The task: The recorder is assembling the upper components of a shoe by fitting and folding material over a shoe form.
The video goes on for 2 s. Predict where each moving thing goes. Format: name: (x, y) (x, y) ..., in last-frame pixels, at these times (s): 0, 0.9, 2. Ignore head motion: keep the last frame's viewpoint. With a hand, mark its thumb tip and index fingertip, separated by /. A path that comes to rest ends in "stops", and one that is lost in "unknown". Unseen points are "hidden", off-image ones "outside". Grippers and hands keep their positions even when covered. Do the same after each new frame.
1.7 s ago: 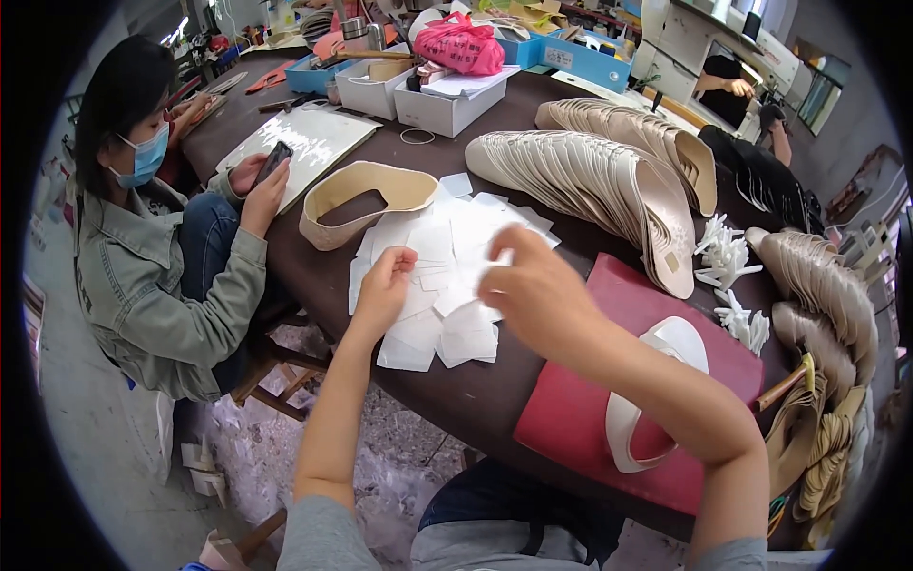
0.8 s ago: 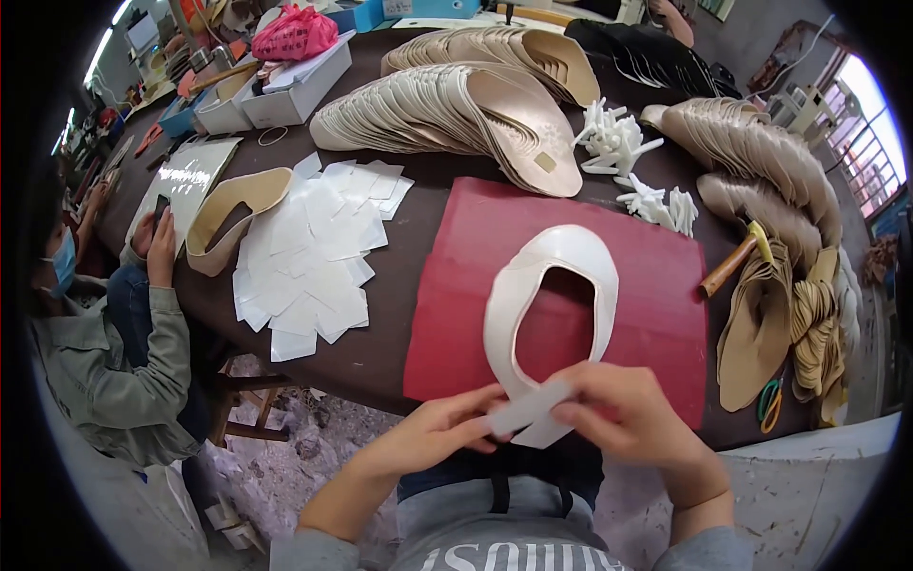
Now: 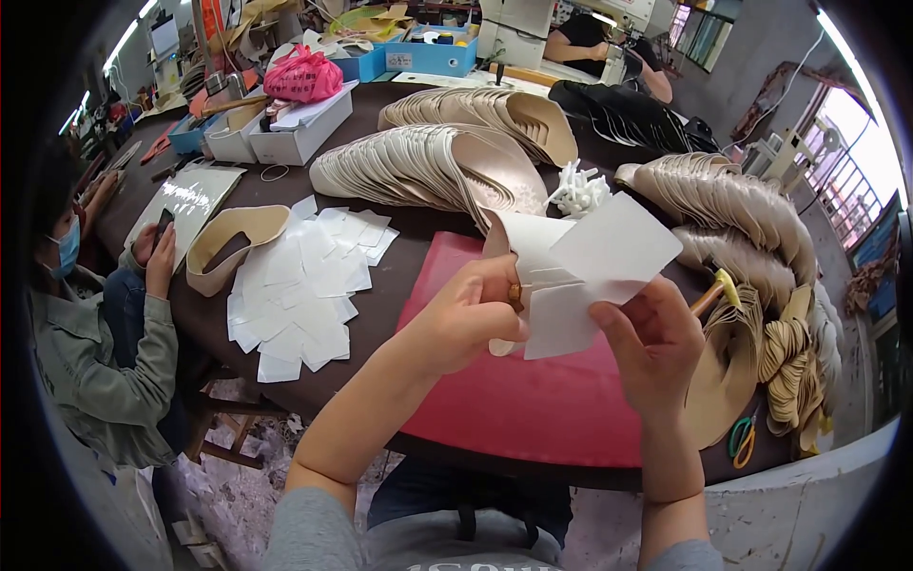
white shoe upper: (525, 260) (496, 274) (417, 284)
white notched reinforcement sheet: (596, 274) (552, 340) (471, 363)
left hand: (540, 312)/(558, 287) (557, 331)/(549, 339) (433, 323)/(446, 293)
right hand: (591, 312)/(608, 276) (578, 312)/(562, 272) (509, 348)/(515, 341)

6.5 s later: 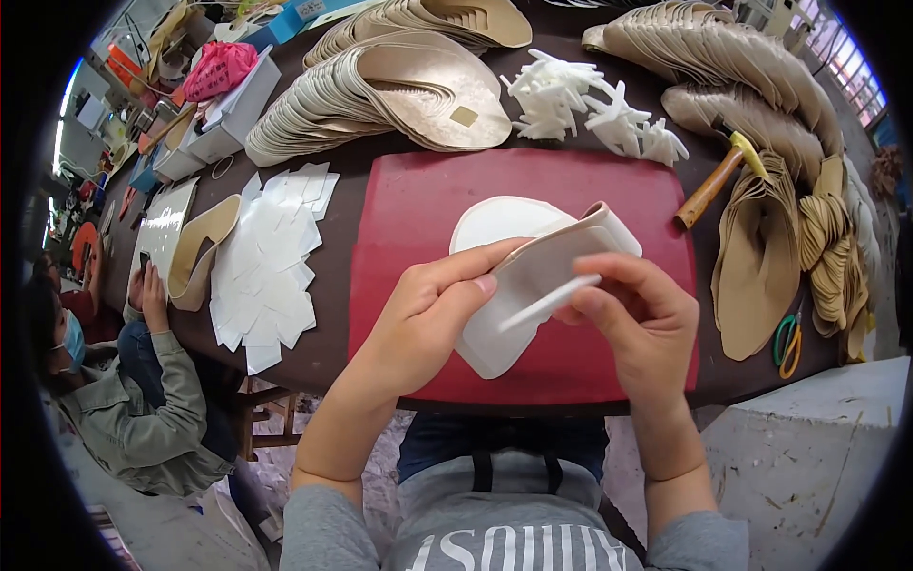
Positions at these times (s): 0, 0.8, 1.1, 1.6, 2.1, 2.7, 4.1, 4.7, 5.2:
white shoe upper: (525, 257) (540, 263) (536, 269) (505, 281) (609, 390) (607, 272) (525, 320) stops
white notched reinforcement sheet: (525, 293) (541, 311) (552, 305) (518, 335) hidden hidden hidden hidden hidden
white foam strip: (549, 301) (541, 272) (538, 278) (516, 303) hidden hidden hidden hidden hidden
tan shoe lining: (756, 260) (756, 260) (756, 260) (756, 260) (756, 260) (786, 250) (521, 320) (525, 322) (528, 339)
left hand: (484, 290)/(521, 252) (527, 304)/(539, 262) (524, 304)/(535, 267) (476, 333)/(493, 313) (571, 435)/(646, 349) (625, 385)/(648, 373) (484, 338)/(465, 308) (479, 350)/(472, 322) (546, 415)/(556, 378)
right hand: (582, 303)/(587, 257) (556, 283)/(574, 258) (583, 267)/(602, 246) (562, 296)/(561, 276) (667, 313)/(660, 291) (757, 280)/(762, 278) (576, 328)/(575, 310) (583, 332)/(579, 313) (591, 301)/(586, 286)

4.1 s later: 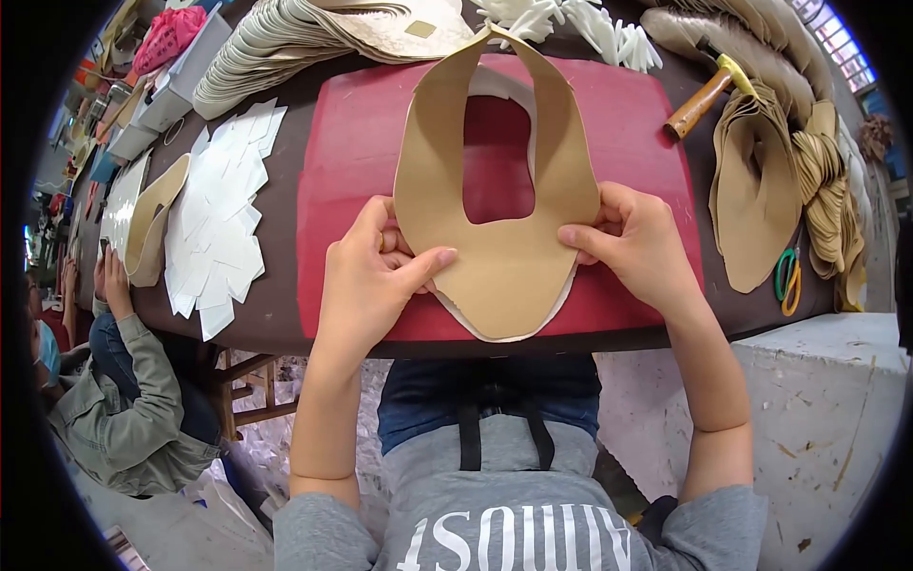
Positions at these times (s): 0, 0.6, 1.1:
tan shoe lining: (496, 228) (503, 231) (509, 257)
left hand: (448, 257)/(420, 221) (443, 275)/(429, 236) (541, 360)/(552, 306)
right hand: (572, 239)/(568, 215) (581, 243)/(574, 220) (589, 201)/(580, 181)

